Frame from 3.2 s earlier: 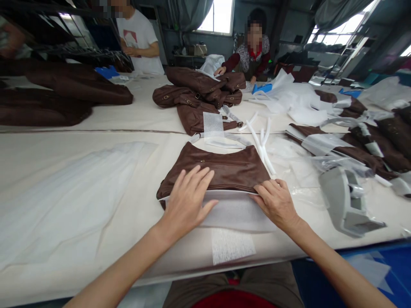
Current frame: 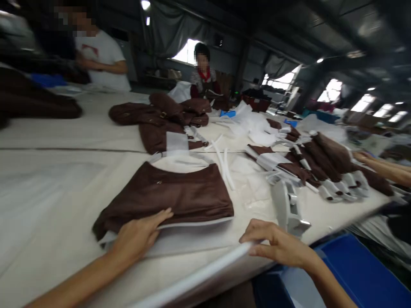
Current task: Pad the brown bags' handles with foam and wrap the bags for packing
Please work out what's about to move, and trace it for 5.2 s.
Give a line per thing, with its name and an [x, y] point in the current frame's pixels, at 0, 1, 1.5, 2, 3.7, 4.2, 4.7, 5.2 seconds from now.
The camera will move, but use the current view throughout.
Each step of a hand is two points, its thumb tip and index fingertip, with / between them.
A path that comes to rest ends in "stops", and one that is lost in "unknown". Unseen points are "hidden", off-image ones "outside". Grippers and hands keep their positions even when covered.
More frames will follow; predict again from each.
long white foam tube: [196, 275] [176, 235] [172, 248] stops
translucent white wrapping band: [177, 144] [177, 144] [177, 144] [177, 144] [171, 148] [157, 185] [164, 215] [175, 209]
left hand: [154, 230]/[171, 215] [152, 244]/[172, 225] unknown
right hand: [248, 253]/[240, 247] [208, 232]/[201, 230] [195, 232]/[187, 206] [198, 247]/[182, 237] [176, 148]/[180, 150] [185, 199]/[173, 198] [193, 214]/[183, 216] [201, 295]/[187, 278]

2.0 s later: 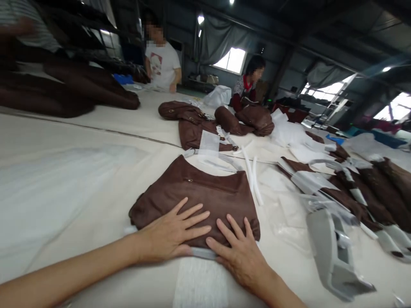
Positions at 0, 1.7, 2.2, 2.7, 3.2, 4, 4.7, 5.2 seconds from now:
translucent white wrapping band: [200, 282] [212, 149] [202, 185] [203, 213] [208, 208] [209, 209] [207, 218] [207, 220]
left hand: [192, 251]/[212, 231] [192, 239]/[208, 230] [194, 248]/[208, 228] [190, 230]/[191, 206] [181, 252]/[206, 229] [181, 244]/[207, 233] [189, 263]/[204, 236] [191, 236]/[197, 230]
right hand: [220, 259]/[207, 242] [212, 148]/[215, 150] [216, 203]/[206, 199] [222, 222]/[211, 219] outside/[208, 292] outside [209, 229]/[216, 240] [214, 223]/[207, 207]

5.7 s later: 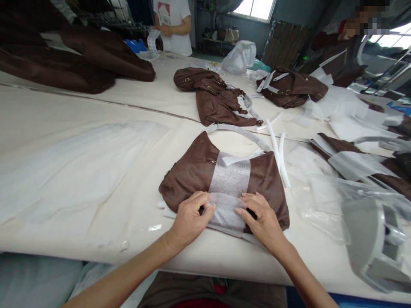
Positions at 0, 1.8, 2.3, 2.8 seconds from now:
translucent white wrapping band: [229, 192] [229, 173] stops
right hand: [239, 211]/[238, 209] outside/[408, 265] outside outside

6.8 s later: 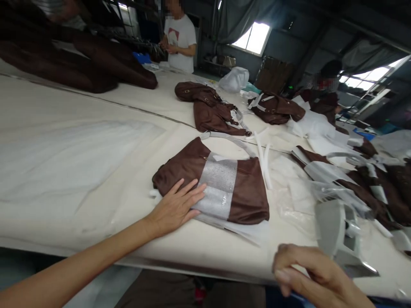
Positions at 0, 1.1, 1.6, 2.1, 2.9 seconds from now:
piece of clear tape: hidden [203, 206] [202, 187] [204, 183] hidden

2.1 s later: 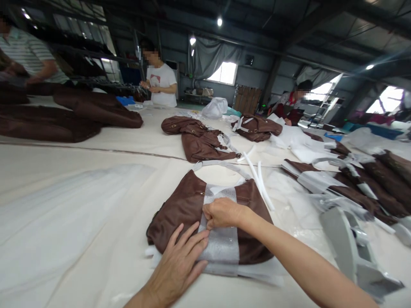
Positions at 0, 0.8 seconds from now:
right hand: [209, 228]/[209, 222] [218, 256]/[218, 222]

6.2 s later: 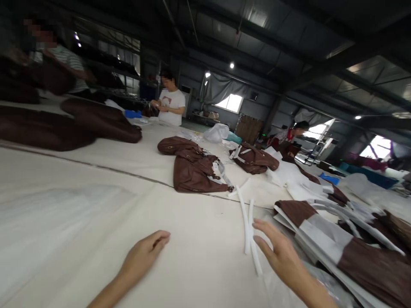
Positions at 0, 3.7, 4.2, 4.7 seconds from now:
brown leather handbag: [180, 147] outside outside outside
right hand: [257, 240]/[252, 228] [194, 262]/[200, 243] outside/[253, 302] [259, 299]/[257, 284]

